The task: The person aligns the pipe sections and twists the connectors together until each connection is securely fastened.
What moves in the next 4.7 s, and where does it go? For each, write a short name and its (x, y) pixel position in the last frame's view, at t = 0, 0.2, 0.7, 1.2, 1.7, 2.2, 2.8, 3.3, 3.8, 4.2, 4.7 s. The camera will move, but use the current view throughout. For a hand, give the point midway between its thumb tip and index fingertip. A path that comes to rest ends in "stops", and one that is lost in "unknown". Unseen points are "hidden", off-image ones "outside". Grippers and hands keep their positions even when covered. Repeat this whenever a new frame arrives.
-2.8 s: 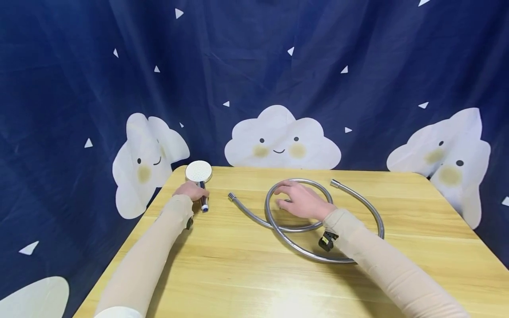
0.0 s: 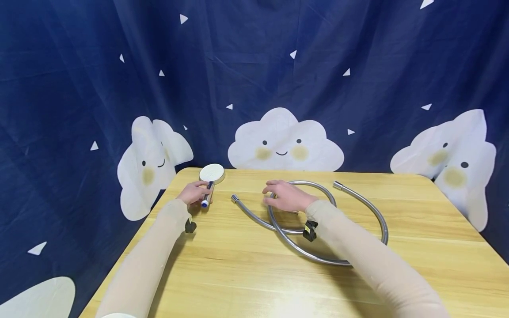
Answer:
left hand: (207, 187) (209, 188) (214, 189) (218, 190) (219, 191) (221, 190) (220, 188) (219, 185) (217, 185) stops
right hand: (261, 198) (257, 196) (252, 195) (248, 195) (242, 197) (239, 199) (239, 205) (239, 208) (239, 208) (238, 207) (235, 202)

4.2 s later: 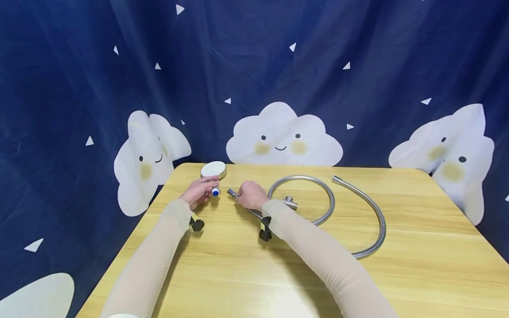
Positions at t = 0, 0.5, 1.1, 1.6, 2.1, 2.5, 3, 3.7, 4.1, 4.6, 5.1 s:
chrome shower head with white face: (214, 174) (212, 172) (209, 171) (209, 170) (208, 167) (208, 167) (206, 162) (203, 160) stops
left hand: (216, 180) (214, 178) (213, 177) (215, 175) (213, 174) (215, 174) (214, 169) stops
right hand: (237, 203) (234, 198) (234, 195) (233, 189) (231, 185) (232, 180) (230, 184) (227, 188) stops

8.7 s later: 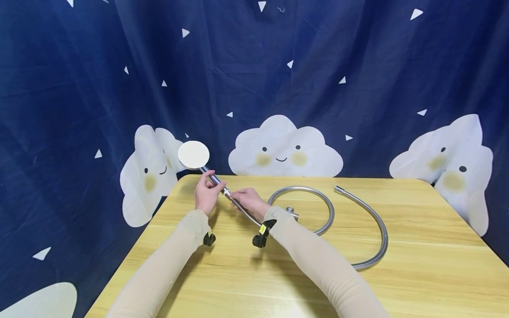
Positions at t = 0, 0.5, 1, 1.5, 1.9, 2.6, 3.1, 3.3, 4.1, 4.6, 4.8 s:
chrome shower head with white face: (201, 165) (201, 164) (201, 164) (202, 165) (202, 165) (202, 165) (201, 166) (202, 167) (203, 154) (203, 150) (203, 150)
left hand: (218, 177) (218, 176) (218, 175) (219, 176) (218, 177) (218, 176) (218, 177) (218, 177) (220, 168) stops

